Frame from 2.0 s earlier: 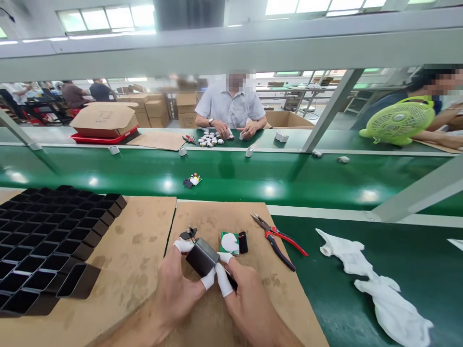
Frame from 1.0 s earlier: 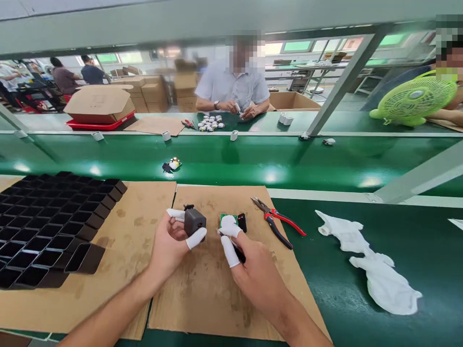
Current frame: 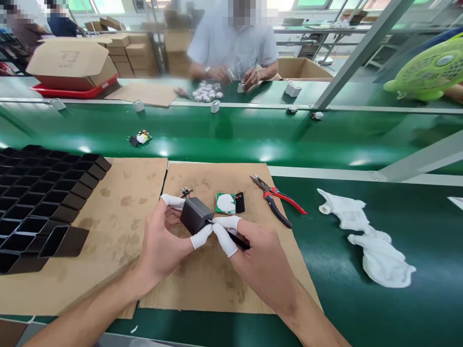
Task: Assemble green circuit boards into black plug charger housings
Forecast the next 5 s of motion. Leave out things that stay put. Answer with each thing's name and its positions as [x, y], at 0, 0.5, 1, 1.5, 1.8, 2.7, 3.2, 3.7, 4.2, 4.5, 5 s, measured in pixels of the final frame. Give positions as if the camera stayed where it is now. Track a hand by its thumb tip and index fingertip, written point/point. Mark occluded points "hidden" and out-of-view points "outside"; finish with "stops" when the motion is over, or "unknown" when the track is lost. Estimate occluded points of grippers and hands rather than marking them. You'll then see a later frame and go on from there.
black plug charger housing with wired cap: [196, 216] [196, 217] [191, 218] [192, 216] [190, 208] [214, 220] [208, 216] [200, 217] stops
black tweezers: [231, 234] [226, 235] [220, 237] [220, 237] [228, 231] [218, 247] stops
left hand: [207, 226]/[189, 209] [205, 225]/[187, 210] [202, 227]/[182, 211] [200, 226]/[181, 209] [202, 219]/[181, 200] [201, 216]/[207, 211] [209, 231]/[198, 209] [204, 232]/[196, 209] [200, 228]/[197, 205] [204, 227]/[200, 208] [201, 228]/[195, 214]
right hand: [221, 227]/[210, 230] [219, 226]/[213, 227] [211, 229]/[203, 230] [212, 228]/[201, 226] [220, 222]/[210, 220] [210, 228]/[211, 205] [214, 231]/[209, 204] [208, 226]/[196, 208] [209, 216]/[202, 200] [206, 218]/[195, 209] [203, 218]/[195, 216]

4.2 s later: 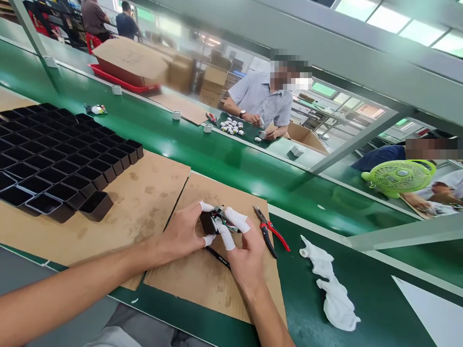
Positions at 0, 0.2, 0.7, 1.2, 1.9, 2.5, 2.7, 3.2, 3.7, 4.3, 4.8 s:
black plug charger housing with wired cap: [212, 223] [211, 222] [209, 222] [205, 219] [200, 209] [196, 210] [200, 208] [196, 211] [197, 211] [198, 213] [200, 208]
left hand: [209, 234]/[214, 214] [210, 234]/[213, 218] [207, 235]/[207, 221] [207, 234]/[201, 215] [202, 219]/[202, 209] [197, 219]/[200, 212] [198, 219]/[201, 212] [200, 194]/[202, 193] [201, 204]/[201, 208] [203, 205]/[202, 209] [193, 185]/[196, 186]
right hand: [224, 226]/[225, 212] [220, 227]/[217, 216] [217, 226]/[210, 223] [214, 227]/[208, 230] [209, 220]/[199, 214] [209, 224]/[199, 226] [210, 222]/[201, 226] [206, 222]/[195, 218] [208, 221]/[195, 211] [204, 221]/[194, 210] [210, 219]/[200, 207]

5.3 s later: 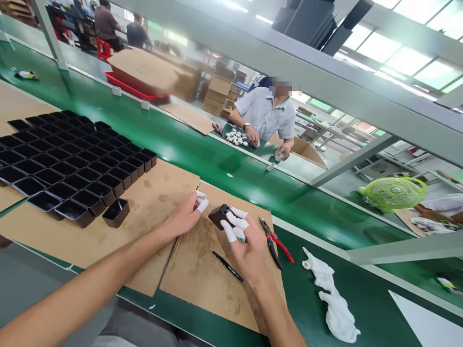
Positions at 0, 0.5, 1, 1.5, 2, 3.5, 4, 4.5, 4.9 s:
black plug charger housing with wired cap: [219, 217] [221, 215] [225, 221] [267, 223] [216, 223] [216, 219] [218, 218] [216, 216] [215, 215]
left hand: [207, 200]/[206, 200] [209, 203]/[207, 202] [212, 208]/[214, 206] [213, 212]/[213, 210] [205, 199]/[205, 200] [215, 226]/[216, 216] [221, 222]/[216, 215] [218, 221]/[213, 214] [217, 217]/[212, 212]
right hand: [225, 223]/[218, 213] [223, 224]/[219, 213] [231, 220]/[229, 214] [281, 222]/[260, 214] [215, 230]/[209, 226] [216, 224]/[222, 214] [219, 223]/[220, 217] stops

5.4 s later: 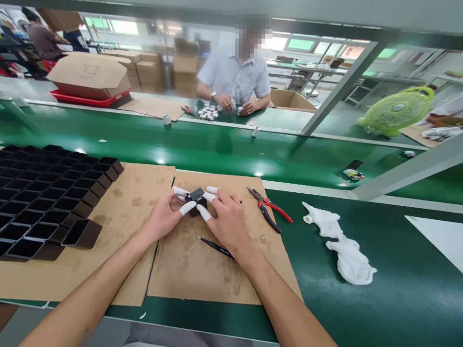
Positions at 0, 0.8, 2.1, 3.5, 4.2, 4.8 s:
black plug charger housing with wired cap: [196, 200] [197, 203] [198, 233] stops
black tweezers: [216, 247] [218, 249] [230, 256] [226, 252] [236, 251] [233, 250]
left hand: [196, 203]/[190, 198] [204, 206]/[201, 200] [207, 237]/[203, 232] [207, 236]/[200, 234] [207, 234]/[202, 234] [206, 236]/[198, 235]
right hand: [202, 205]/[201, 204] [226, 249]/[221, 255] [228, 255]/[222, 247] [224, 248]/[218, 245] [233, 244]/[234, 267] [228, 243]/[224, 253]

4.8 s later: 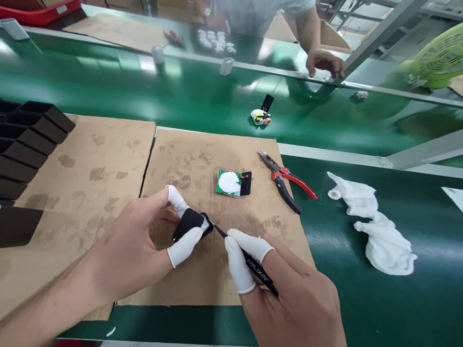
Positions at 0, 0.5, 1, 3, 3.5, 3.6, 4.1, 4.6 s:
black plug charger housing with wired cap: [192, 226] [188, 220] [196, 252] [197, 270] [197, 276] stops
black tweezers: [248, 259] [261, 256] hidden hidden hidden hidden [264, 303] [263, 304]
left hand: [202, 230]/[189, 227] [191, 236]/[185, 222] [195, 262]/[189, 221] [203, 281]/[189, 231] [202, 292]/[191, 236] stops
right hand: [237, 241]/[229, 250] [254, 250]/[249, 238] [217, 255]/[215, 234] unknown

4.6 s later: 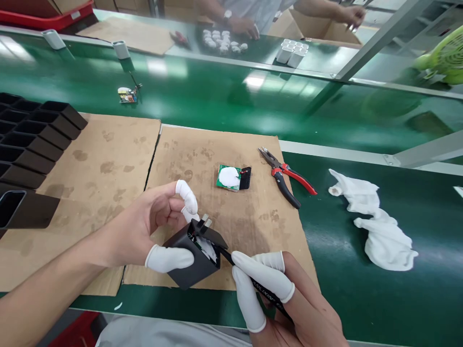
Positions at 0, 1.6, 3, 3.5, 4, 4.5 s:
black tweezers: [255, 282] hidden [255, 282] [256, 282] [256, 272] [258, 266]
left hand: [198, 268]/[190, 221] [201, 266]/[186, 220] [193, 270]/[188, 222] [193, 270]/[188, 223] [196, 268]/[189, 221] [199, 258]/[188, 217]

